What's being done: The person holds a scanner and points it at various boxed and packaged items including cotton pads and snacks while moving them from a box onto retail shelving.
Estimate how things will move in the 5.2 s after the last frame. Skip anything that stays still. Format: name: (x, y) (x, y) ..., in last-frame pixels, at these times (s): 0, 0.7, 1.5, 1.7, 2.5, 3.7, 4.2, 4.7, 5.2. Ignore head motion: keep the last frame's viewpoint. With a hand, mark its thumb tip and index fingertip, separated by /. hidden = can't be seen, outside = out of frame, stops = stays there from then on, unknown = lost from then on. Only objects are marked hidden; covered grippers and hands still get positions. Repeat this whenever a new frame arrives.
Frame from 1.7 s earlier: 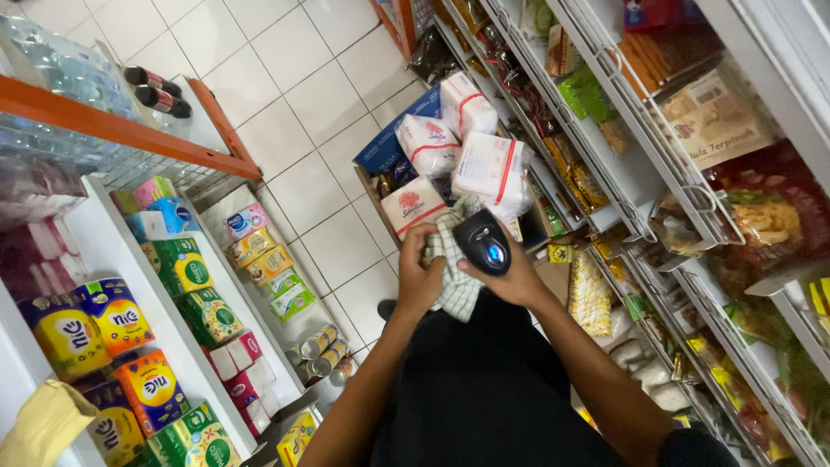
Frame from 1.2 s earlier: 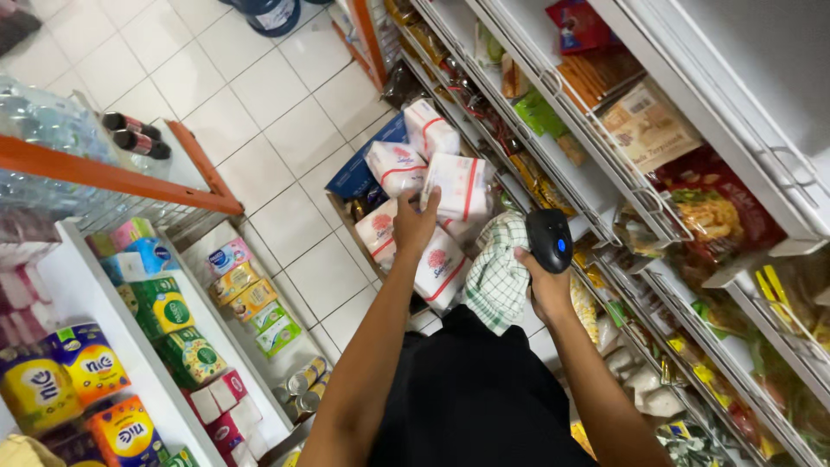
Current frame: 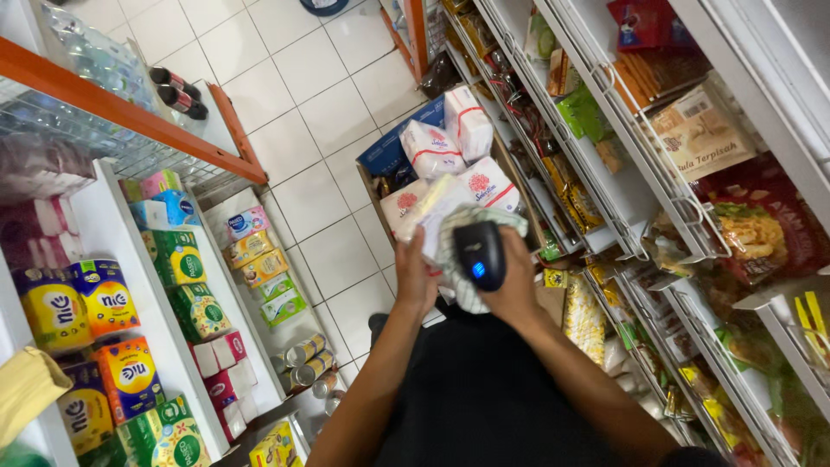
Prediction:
black barcode scanner: (480, 254) (503, 229) (501, 234) (535, 219) (489, 237) (466, 203) (440, 232) (411, 275) (359, 247)
green and white checked cloth: (456, 246) (465, 236) (455, 273) (477, 258) (465, 271) (441, 202) stops
white Selection cotton pad pack: (434, 214) (436, 245) (410, 225) (421, 225) (431, 209) (388, 221) (339, 224) (320, 234) (276, 268)
left hand: (417, 227)/(423, 220) (446, 266)/(437, 224) (380, 231)/(420, 217) (400, 232)/(421, 228) (438, 217)/(425, 217) (398, 259)/(331, 231) (374, 259)/(326, 227) (362, 269)/(312, 240) (336, 290)/(260, 287)
right hand: (472, 271)/(483, 235) (485, 240)/(495, 220) (472, 260)/(478, 235) (493, 234)/(511, 216) (473, 264)/(477, 237) (438, 235)/(444, 211) (425, 259)/(428, 252) (406, 305)/(411, 299) (346, 291)/(347, 272)

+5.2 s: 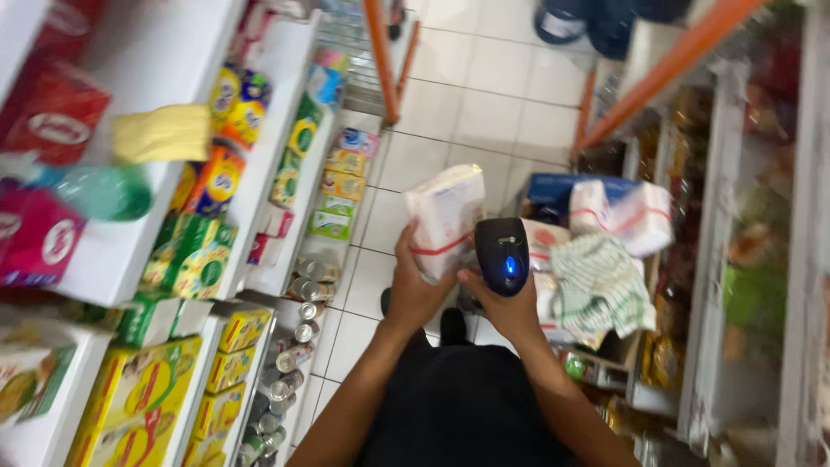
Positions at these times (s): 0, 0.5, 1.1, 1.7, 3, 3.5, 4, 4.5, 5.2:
black barcode scanner: (502, 256) (450, 168) (334, 43) outside outside outside outside (608, 178) (625, 321)
green and white checked cloth: (599, 288) (599, 288) (599, 288) (599, 288) (599, 288) (599, 288) (599, 288) (599, 288) (614, 274)
white Selection cotton pad pack: (446, 221) (371, 190) (150, 47) outside hidden hidden hidden hidden hidden
left hand: (458, 270)/(411, 220) (356, 254)/(318, 210) (191, 165)/(120, 121) outside outside outside outside (536, 161)/(560, 140) (564, 256)/(578, 257)
right hand: (463, 278)/(474, 264) (435, 196)/(420, 170) (281, 93)/(286, 42) outside outside outside outside (573, 165)/(591, 157) (601, 303)/(618, 309)

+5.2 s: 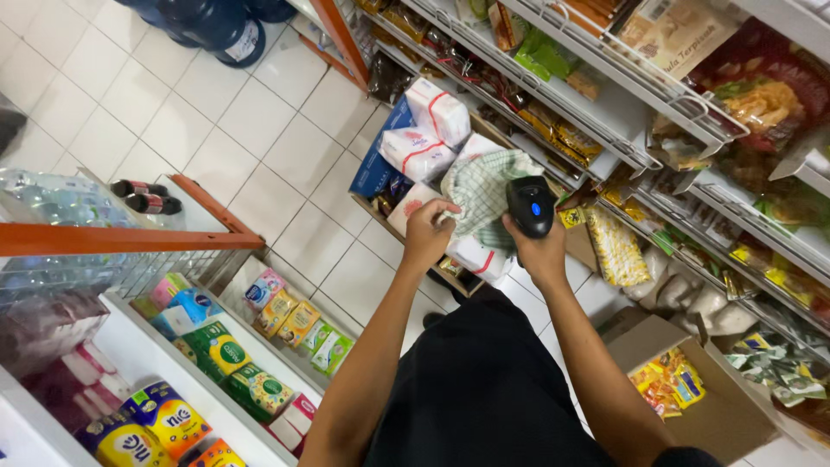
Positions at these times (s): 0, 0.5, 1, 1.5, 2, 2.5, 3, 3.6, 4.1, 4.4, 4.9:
black barcode scanner: (530, 206) (494, 217) (498, 205) (489, 187) (462, 214) (454, 207) (480, 229) (577, 269) (602, 253) (610, 218) (612, 228)
green and white checked cloth: (485, 192) (453, 218) (435, 228) (438, 228) (396, 224) (380, 232) (419, 271) (490, 266) (509, 286) (517, 248) (573, 223)
left hand: (451, 222)/(457, 211) (426, 219)/(421, 192) (381, 251)/(391, 221) (398, 256)/(399, 239) (364, 228)/(352, 217) (343, 227)/(364, 209) (395, 258)/(403, 238) (462, 257)/(484, 242) (475, 283)/(481, 252) (464, 259)/(417, 224) (565, 276)/(555, 262)
right hand: (505, 220)/(517, 206) (474, 239)/(482, 208) (477, 228)/(486, 216) (471, 213)/(471, 207) (448, 239)/(455, 222) (436, 235)/(441, 220) (455, 262)/(458, 249) (546, 293)/(552, 263) (562, 274)/(572, 245) (565, 238)/(586, 214) (596, 255)/(592, 197)

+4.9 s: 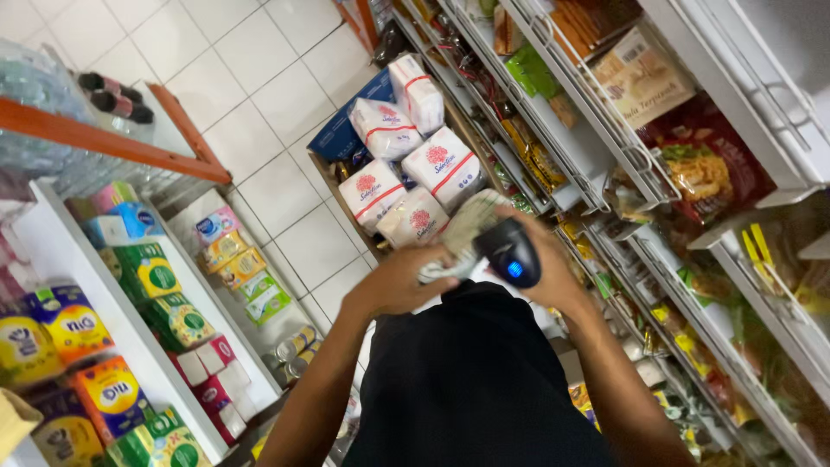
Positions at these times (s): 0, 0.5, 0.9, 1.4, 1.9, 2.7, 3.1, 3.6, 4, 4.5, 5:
black barcode scanner: (508, 253) (547, 212) (451, 215) (453, 190) (459, 192) (434, 167) (410, 166) (329, 271) (282, 308) (197, 261) outside
green and white checked cloth: (464, 236) (491, 239) (439, 202) (456, 240) (435, 264) (430, 237) (432, 248) (423, 188) stops
white Selection cotton pad pack: (414, 221) (423, 223) (407, 209) (391, 217) (391, 196) (352, 215) (347, 216) (261, 275) (216, 319) (129, 371) outside
left hand: (454, 286)/(451, 271) (429, 236)/(391, 227) (425, 227)/(400, 204) (364, 223)/(361, 210) (362, 208)/(385, 198) (353, 256)/(331, 241) (311, 259)/(313, 237) (273, 281)/(248, 278) (234, 323)/(209, 323) (170, 408)/(124, 403) outside
right hand: (486, 274)/(499, 217) (517, 234)/(526, 203) (444, 246)/(447, 231) (444, 222)/(447, 207) (448, 230)/(442, 210) (422, 185)/(416, 183) (397, 204)/(397, 184) (335, 306)/(332, 284) (300, 342)/(297, 329) (202, 286)/(196, 273) outside

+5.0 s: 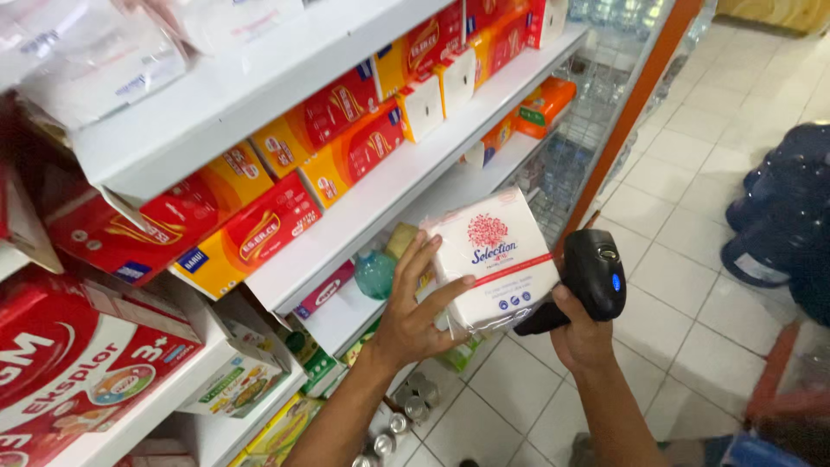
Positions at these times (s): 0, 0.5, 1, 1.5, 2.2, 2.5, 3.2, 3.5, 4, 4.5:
black barcode scanner: (593, 275) (605, 49) outside outside outside (624, 126) (695, 449) outside outside outside
white Selection cotton pad pack: (493, 261) outside outside outside outside hidden hidden hidden hidden hidden
white Selection cotton pad pack: (695, 466) (695, 466) (695, 466) (695, 466) (695, 466) (695, 466) (695, 466) (695, 466) (705, 448) (711, 462)
left hand: (480, 322)/(470, 278) (447, 79)/(442, 0) outside outside (487, 58)/(481, 5) (559, 171)/(565, 135) (657, 429)/(667, 417) outside outside/(711, 456) (685, 446)/(683, 441)
right hand: (557, 292)/(569, 257) (537, 78)/(559, 37) outside outside (507, 27)/outside (582, 153)/(594, 117) (658, 436)/(659, 447) outside outside outside

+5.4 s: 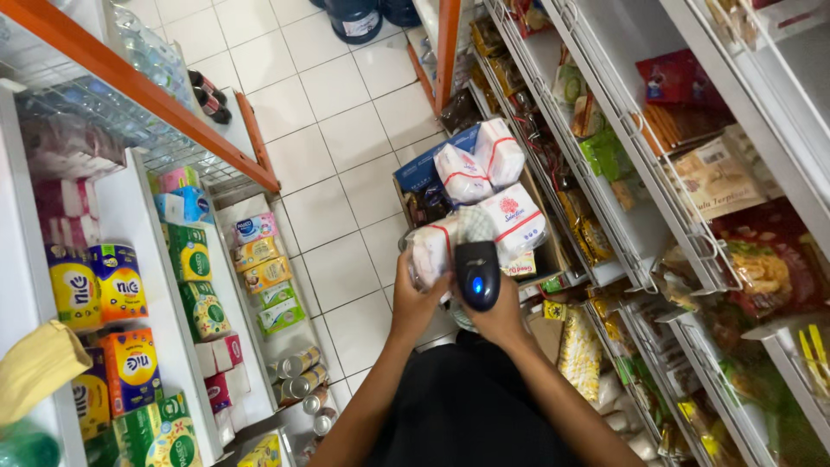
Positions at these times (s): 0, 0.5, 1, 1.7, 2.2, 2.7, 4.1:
black barcode scanner: (476, 274) (496, 275) (549, 243) (525, 267) (481, 273) (482, 269) (488, 246)
green and white checked cloth: (472, 240) (473, 232) (495, 258) (472, 285) (482, 227) (484, 231) (460, 284)
white Selection cotton pad pack: (433, 250) (448, 274) (449, 251) (457, 217) (439, 222) (449, 237) (410, 262)
left hand: (448, 275)/(420, 244) (450, 295)/(449, 254) (423, 258)/(429, 241) (452, 243)/(422, 226) (435, 247)/(423, 228) (445, 263)/(438, 240) (386, 277)/(411, 264)
right hand: (455, 289)/(466, 279) (472, 294)/(485, 280) (512, 255)/(530, 228) (490, 271)/(513, 262) (473, 289)/(476, 268) (470, 288)/(477, 267) (467, 268)/(476, 265)

